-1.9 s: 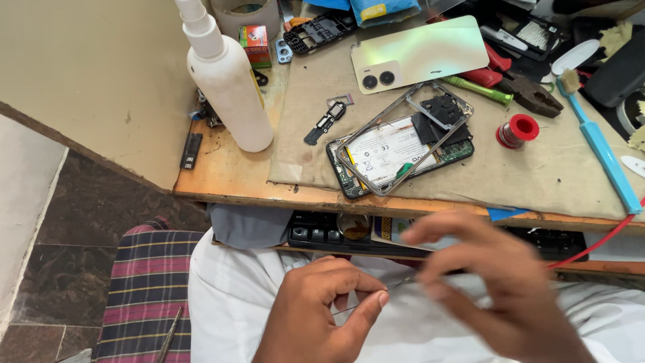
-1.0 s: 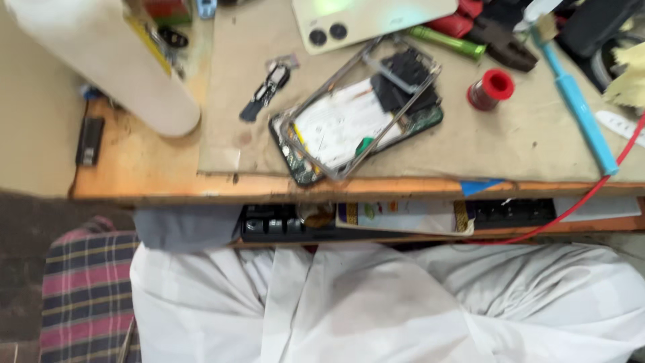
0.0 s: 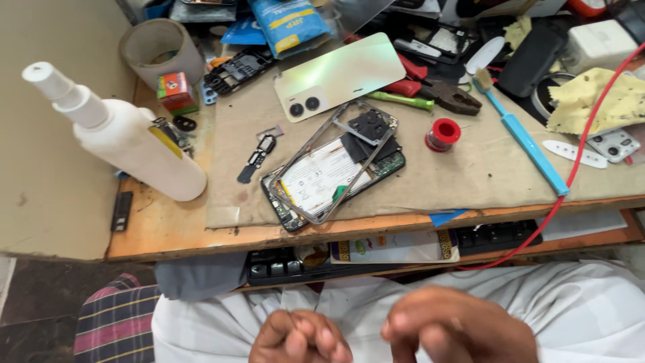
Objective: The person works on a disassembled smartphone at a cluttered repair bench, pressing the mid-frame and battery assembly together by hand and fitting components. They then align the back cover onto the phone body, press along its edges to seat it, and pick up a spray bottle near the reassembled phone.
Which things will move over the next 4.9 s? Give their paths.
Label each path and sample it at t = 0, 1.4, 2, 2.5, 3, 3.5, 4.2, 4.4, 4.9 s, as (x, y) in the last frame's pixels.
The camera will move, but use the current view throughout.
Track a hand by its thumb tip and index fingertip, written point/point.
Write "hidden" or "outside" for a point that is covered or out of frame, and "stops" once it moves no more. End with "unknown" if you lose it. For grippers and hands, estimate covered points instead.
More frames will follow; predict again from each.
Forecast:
blue toothbrush: (521, 134) (569, 105) (468, 209) (472, 196) (484, 188) (465, 209) (358, 239) (369, 238) (339, 259)
left hand: (302, 330)/(309, 328) (403, 291)/(392, 268) (355, 223)/(358, 206) (362, 212)/(359, 205) (358, 208)/(360, 203) (361, 257)/(337, 212) (321, 244)/(279, 180) (325, 241)/(284, 176) (321, 239)/(284, 175)
right hand: (438, 337)/(409, 298) (546, 123)/(551, 90) (468, 215)/(434, 174) (468, 207)/(430, 167) (462, 206)/(436, 168) (466, 212)/(443, 179) (375, 244)/(368, 204) (388, 251)/(383, 210) (362, 258)/(342, 225)

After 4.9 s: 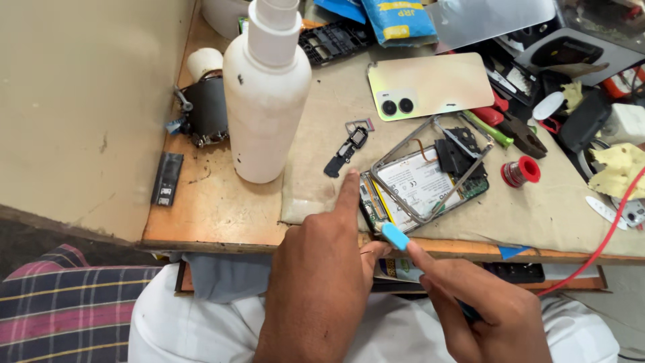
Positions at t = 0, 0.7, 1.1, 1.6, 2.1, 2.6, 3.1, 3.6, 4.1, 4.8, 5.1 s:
blue toothbrush: (435, 276) (420, 251) (411, 243) (431, 287) (560, 247) (550, 231) stops
thin black antenna cable: hidden hidden hidden hidden hidden hidden (380, 267) (392, 278) (392, 233) (397, 241) (407, 259)
left hand: (385, 248)/(347, 170) (389, 253)/(348, 174) (384, 251)/(343, 174) (379, 248)/(343, 171) (376, 285)/(337, 191) (378, 319)/(377, 250) (389, 286)/(397, 230) (410, 287)/(390, 210) (342, 228)/(332, 199) (380, 244)/(379, 215) (407, 269)/(400, 251)
right hand: (421, 274)/(410, 236) (419, 269)/(411, 233) (407, 260)/(395, 218) (414, 284)/(402, 240) (543, 255)/(536, 225) (397, 272)/(402, 234) (444, 290)/(459, 239) (404, 288)/(401, 275) (396, 238)/(405, 229) (396, 256)/(413, 203) (402, 270)/(431, 220)

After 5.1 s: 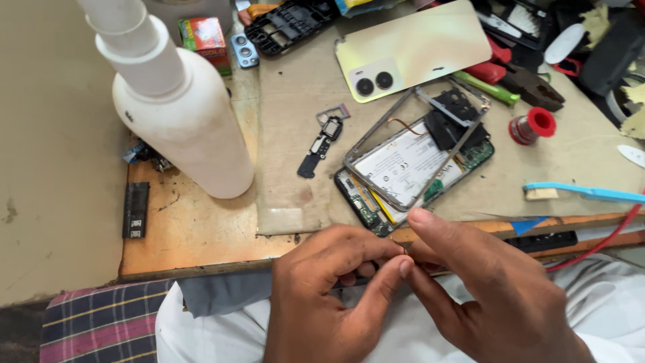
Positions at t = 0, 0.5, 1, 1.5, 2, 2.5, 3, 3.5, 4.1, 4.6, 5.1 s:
thin black antenna cable: (407, 254) (402, 249) (359, 222) (362, 231) (381, 226) (380, 217) (383, 218) (382, 216) (369, 209) (365, 204) (388, 210)
left hand: (408, 265)/(399, 246) (362, 239)/(360, 239) (360, 227)/(349, 231) (361, 230)/(350, 239) (373, 232)/(368, 233) (350, 222)/(336, 205) (351, 221)/(341, 201) (346, 236)/(356, 198) (348, 236)/(352, 210) (349, 205)/(347, 196) (429, 263)/(411, 254)
right hand: (406, 264)/(426, 212) (442, 261)/(444, 241) (464, 206)/(491, 152) (456, 211)/(475, 182) (390, 238)/(396, 219) (390, 224)/(396, 205) (393, 225)/(401, 208) (393, 228)/(395, 211) (390, 237)/(378, 205) (398, 229)/(380, 202) (405, 217)/(384, 197)

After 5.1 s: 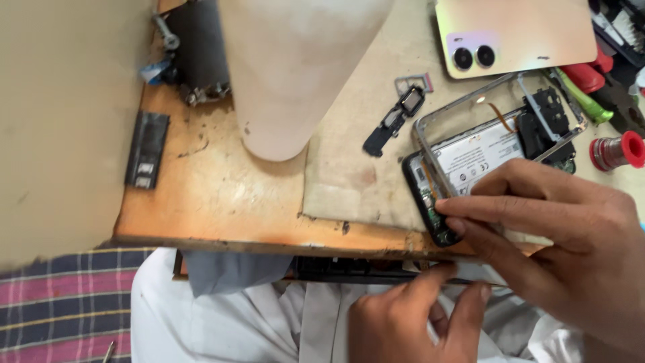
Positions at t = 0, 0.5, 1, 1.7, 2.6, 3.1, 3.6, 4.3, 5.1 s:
thin black antenna cable: (443, 216) (486, 226) (457, 234) (461, 256) hidden hidden hidden hidden hidden
left hand: (484, 286)/(458, 269) (493, 256)/(483, 246) (440, 247)/(419, 250) (445, 246)/(443, 252) (423, 238)/(405, 256) (428, 236)/(406, 258) (434, 239)/(414, 250) (441, 238)/(418, 249) (444, 236)/(421, 252)
right hand: (461, 228)/(443, 200) (499, 228)/(483, 196) (465, 238)/(483, 223) (471, 286)/(491, 256) (472, 233)/(457, 194) (469, 247)/(450, 199) (474, 235)/(449, 197) (480, 234)/(454, 191) (474, 237)/(450, 196)

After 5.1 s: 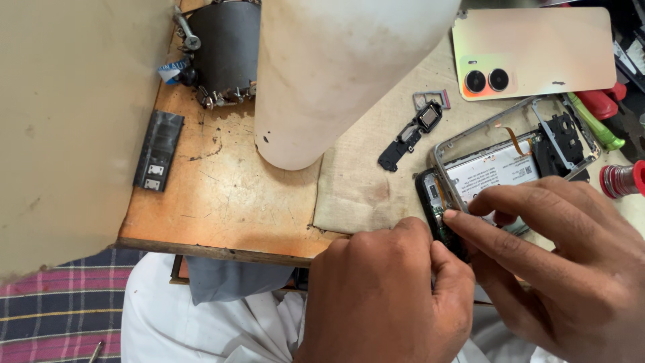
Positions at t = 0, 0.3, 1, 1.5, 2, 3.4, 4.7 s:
left hand: (443, 253)/(419, 268) (445, 252)/(420, 269) (458, 254)/(427, 272) (460, 253)/(431, 271) (459, 254)/(430, 274) (394, 256)/(389, 238) (396, 264)/(388, 249)
right hand: (474, 256)/(452, 213) (460, 252)/(449, 210) (472, 245)/(464, 206) (470, 241)/(457, 200) (470, 245)/(455, 201) (407, 282)/(429, 269) (388, 280)/(412, 270)

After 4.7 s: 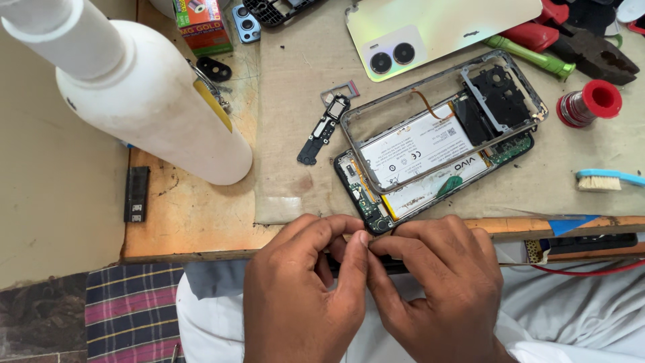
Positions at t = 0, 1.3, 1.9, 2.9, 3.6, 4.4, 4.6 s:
thin black antenna cable: (370, 239) (398, 227) (404, 214) (395, 220) (387, 206) (388, 198) (400, 202)
left hand: (362, 238)/(357, 227) (382, 240)/(364, 189) (378, 240)/(366, 202) (379, 242)/(368, 210) (378, 241)/(368, 203) stops
right hand: (363, 255)/(379, 241) (408, 231)/(416, 216) (415, 218)/(421, 203) (410, 231)/(413, 210) (440, 242)/(399, 203) (456, 224)/(401, 198) (453, 214)/(412, 185)

